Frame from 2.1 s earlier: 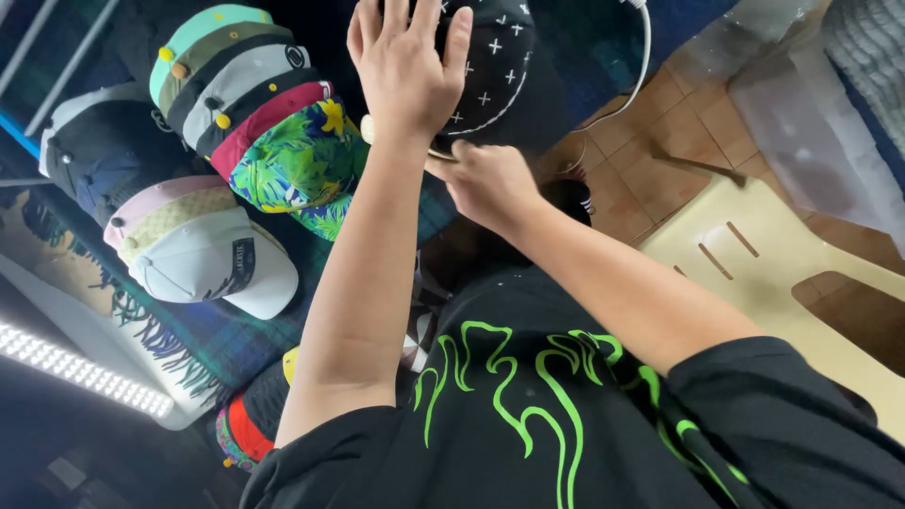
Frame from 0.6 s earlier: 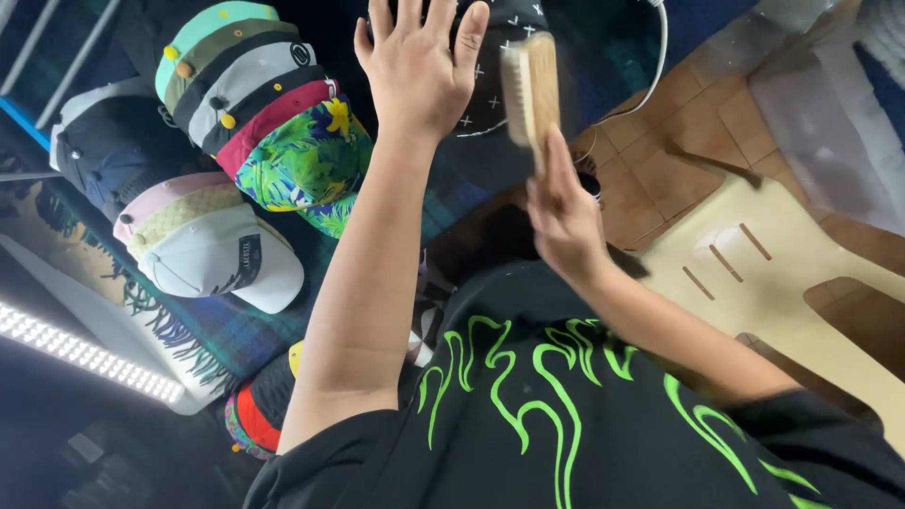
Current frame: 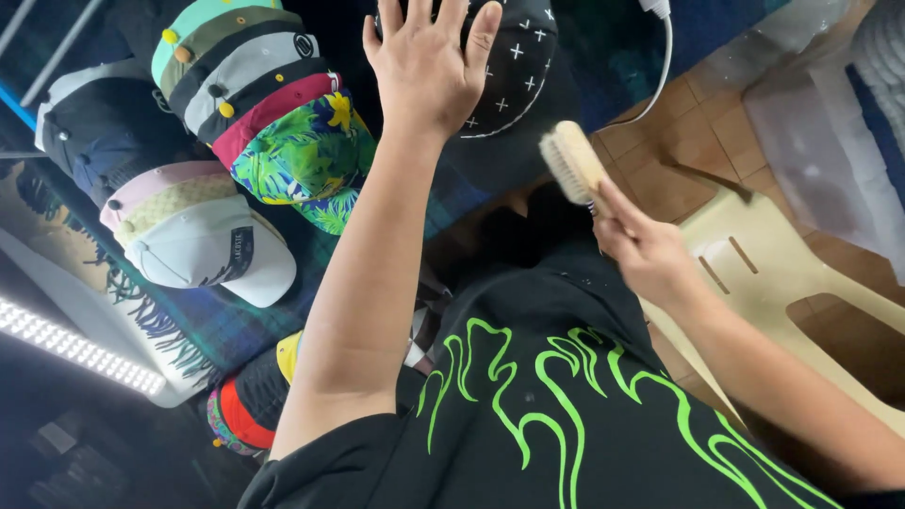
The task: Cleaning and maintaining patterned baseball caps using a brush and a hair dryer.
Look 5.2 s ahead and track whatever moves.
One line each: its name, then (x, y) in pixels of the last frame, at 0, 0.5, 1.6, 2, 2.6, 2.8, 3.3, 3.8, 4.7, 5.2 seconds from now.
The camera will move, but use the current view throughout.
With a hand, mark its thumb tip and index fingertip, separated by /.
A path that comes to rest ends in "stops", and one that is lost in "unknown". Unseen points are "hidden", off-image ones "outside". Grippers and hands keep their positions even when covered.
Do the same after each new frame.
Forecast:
wooden brush: (583, 173) (492, 216) (589, 76) (572, 218) (603, 155) (574, 190) (472, 135) (500, 21) (456, 103) (493, 29)
black cap with white crosses: (506, 73) hidden (508, 71) (505, 71) (475, 71) (487, 59) (486, 50) (485, 56) (488, 54) (480, 43)
right hand: (611, 215)/(606, 168) (538, 239)/(509, 221) (611, 131)/(596, 91) (602, 262)/(586, 230) (630, 196)/(611, 176) (618, 215)/(598, 203) (539, 116)/(546, 116) (557, 67)/(539, 48) (512, 97)/(502, 99) (432, 155)/(450, 164)

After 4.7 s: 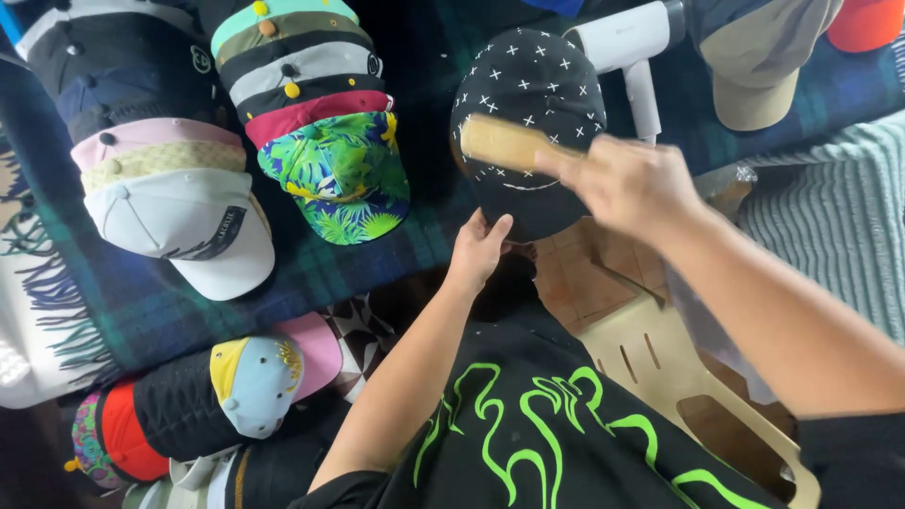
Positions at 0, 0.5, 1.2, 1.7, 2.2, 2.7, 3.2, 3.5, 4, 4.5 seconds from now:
wooden brush: (520, 150) (558, 106) (603, 52) (602, 140) (582, 297) (684, 126) (668, 112) (693, 156) stops
white hair dryer-style steamer: (629, 47) (629, 47) (629, 47) (629, 47) (629, 47) (629, 47) (629, 47) (629, 47) (659, 22) outside
black cap with white crosses: (529, 124) (526, 114) (522, 126) (509, 132) (518, 133) (505, 138) (505, 140) (508, 138) (519, 134) (516, 134)
left hand: (509, 216)/(498, 204) (508, 216)/(507, 210) (499, 226)/(498, 226) (499, 228)/(497, 221) (502, 224)/(503, 224) (497, 232)/(493, 227) (515, 208)/(485, 203) (510, 213)/(482, 213) (522, 205)/(501, 206) (513, 198)/(493, 195)
right hand: (571, 158)/(560, 158) (488, 185)/(500, 198) (623, 104)/(601, 79) (600, 191)/(600, 160) (605, 323)/(606, 289) (686, 156)/(685, 147) (668, 151)/(684, 116) (673, 114)/(692, 71) (667, 88)/(669, 59) (684, 72)/outside

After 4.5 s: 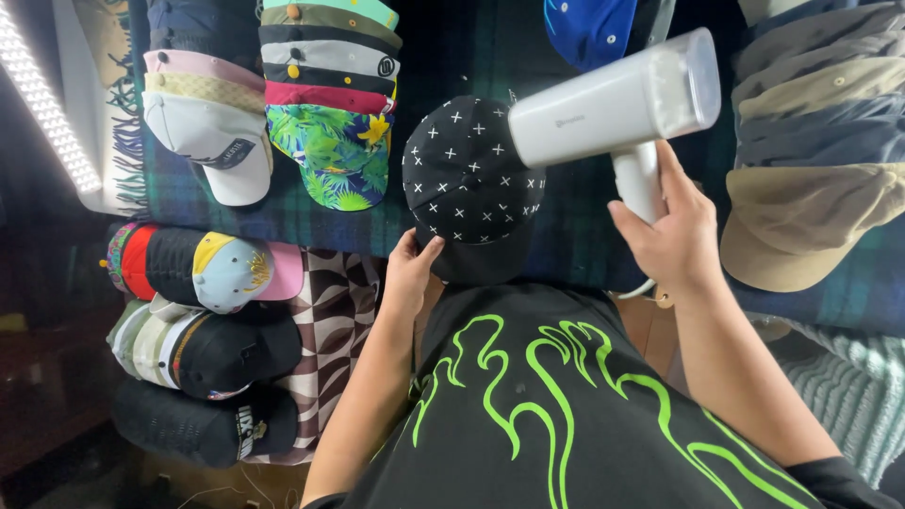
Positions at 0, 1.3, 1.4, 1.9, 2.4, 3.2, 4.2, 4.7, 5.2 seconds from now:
white hair dryer-style steamer: (619, 113) (491, 104) (504, 86) (416, 151) (399, 180) (353, 161) (296, 130) (386, 97) (477, 63)
black cap with white crosses: (474, 184) (486, 188) (487, 190) (478, 200) (465, 193) (449, 209) (445, 200) (457, 192) (472, 191)
left hand: (445, 237)/(436, 226) (436, 253)/(426, 239) (430, 252)/(429, 239) (429, 248)/(435, 236) (412, 253)/(425, 230) (393, 248)/(418, 230) (382, 259)/(411, 226) (392, 259)/(413, 230) (407, 264)/(416, 233)
right hand: (616, 207)/(661, 140) (543, 193)/(528, 140) (556, 177)/(546, 114) (475, 231)/(452, 185) (454, 262)/(431, 206) (402, 222)/(376, 191) (321, 144)/(314, 122) unknown

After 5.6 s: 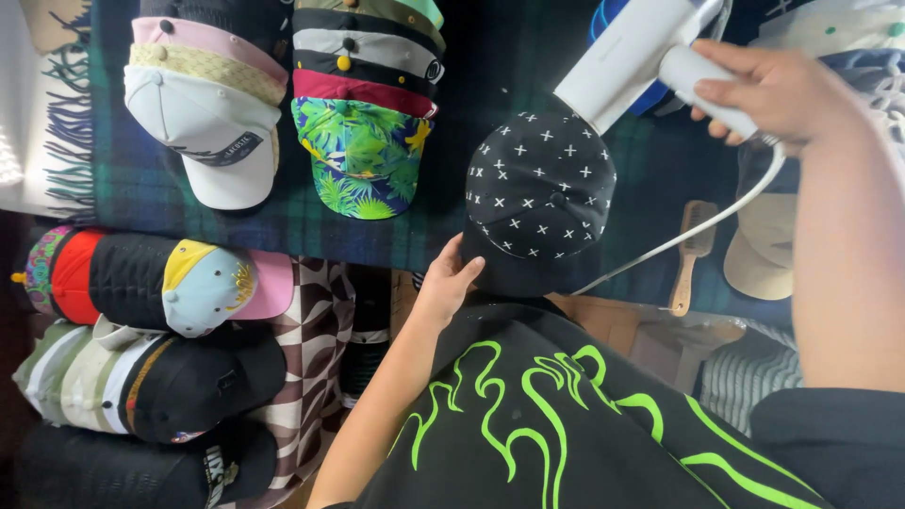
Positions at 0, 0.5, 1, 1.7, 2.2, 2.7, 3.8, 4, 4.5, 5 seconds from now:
white hair dryer-style steamer: (639, 54) (695, 122) (716, 173) (683, 226) (643, 288) (575, 324) (533, 326) (554, 329) (470, 304) (457, 284)
left hand: (479, 261)/(465, 234) (480, 260)/(460, 240) (482, 260)/(471, 243) (483, 263)/(476, 250) (484, 257)/(481, 245) (450, 225)/(474, 224) (474, 248)/(485, 250) (475, 248)/(484, 247) (472, 248)/(484, 251) (441, 230)/(468, 246)
right hand: (704, 98)/(703, 45) (720, 189)/(737, 145) (718, 245)/(742, 205) (667, 289)/(668, 264) (590, 334)/(609, 309) (509, 343)/(538, 333) (465, 326)/(476, 314) (497, 332)/(503, 324) (449, 339)/(478, 317) (452, 329)/(478, 304)

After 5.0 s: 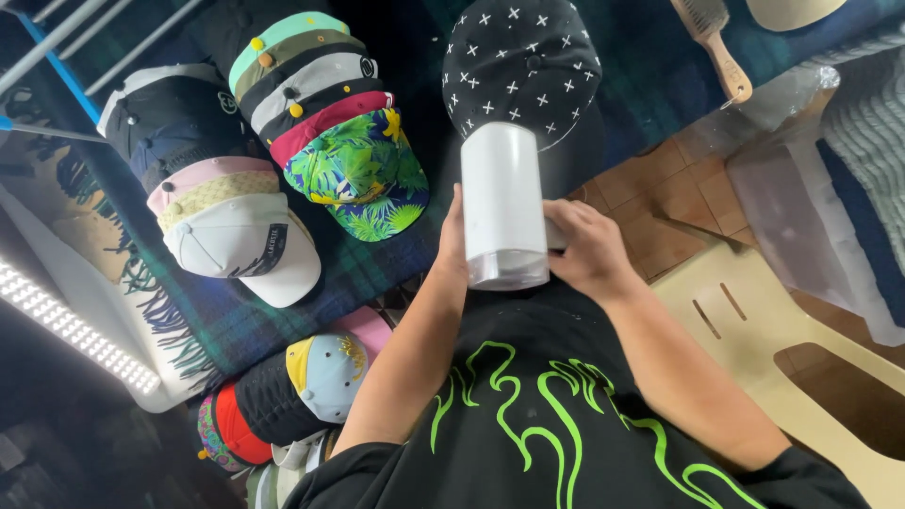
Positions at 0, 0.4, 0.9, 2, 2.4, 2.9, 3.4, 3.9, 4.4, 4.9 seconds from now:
white hair dryer-style steamer: (505, 208) (527, 199) (487, 214) (533, 166) outside outside outside outside outside (693, 134)
left hand: (462, 181)/(497, 183) (450, 189)/(502, 185) (448, 194)/(499, 195) (447, 194)/(490, 188) (445, 199)/(489, 179) (455, 200)/(491, 176) (456, 204)/(491, 177) (455, 201)/(492, 175) (467, 185)/(504, 167) (479, 175)/(514, 164)
right hand: (530, 250)/(535, 210) (556, 247)/(559, 206) (513, 263)/(524, 216) (554, 215)/(561, 178) (611, 76)/(623, 87) outside outside/(534, 0) outside (669, 69)/(678, 72) (665, 175)/(666, 172)

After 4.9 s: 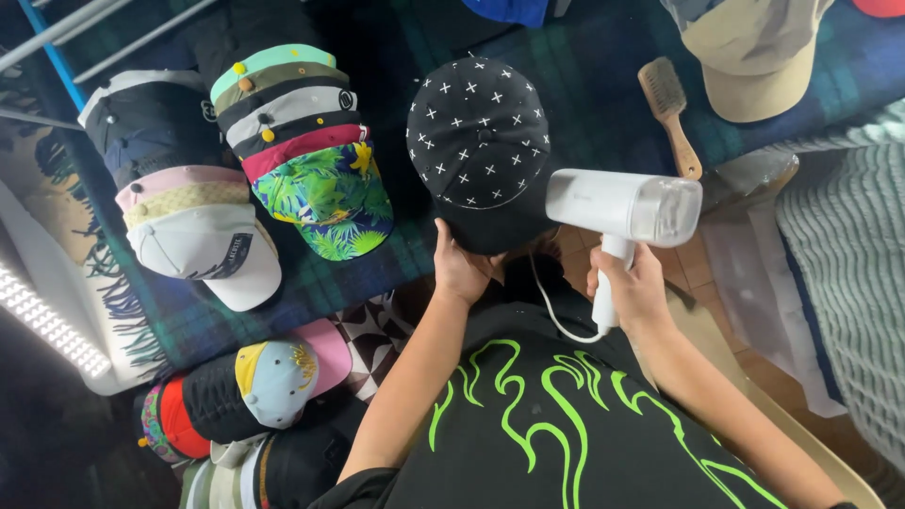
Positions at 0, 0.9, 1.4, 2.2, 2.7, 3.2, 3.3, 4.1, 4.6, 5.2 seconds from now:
white hair dryer-style steamer: (622, 215) (579, 220) (539, 259) (427, 250) (490, 277) (490, 271) (540, 264) (619, 76) (595, 45) (598, 39)
black cap with white crosses: (481, 150) (487, 141) (489, 143) (489, 141) (493, 140) (486, 132) (486, 139) (479, 158) (482, 153) (486, 141)
left hand: (436, 215)/(472, 207) (438, 213)/(480, 204) (431, 232)/(488, 234) (429, 243)/(486, 242) (418, 244)/(483, 240) (408, 233)/(467, 231) (402, 232)/(457, 232) (481, 215)/(473, 210) (491, 220)/(472, 212) (491, 215)/(477, 212)
right hand: (593, 248)/(597, 245) (553, 256)/(561, 252) (522, 295)/(529, 310) (451, 287)/(470, 260) (521, 317)/(517, 276) (523, 304)/(520, 269) (550, 299)/(551, 266) (614, 120)/(612, 121) (616, 86)/(621, 66) (562, 142)/(553, 122)

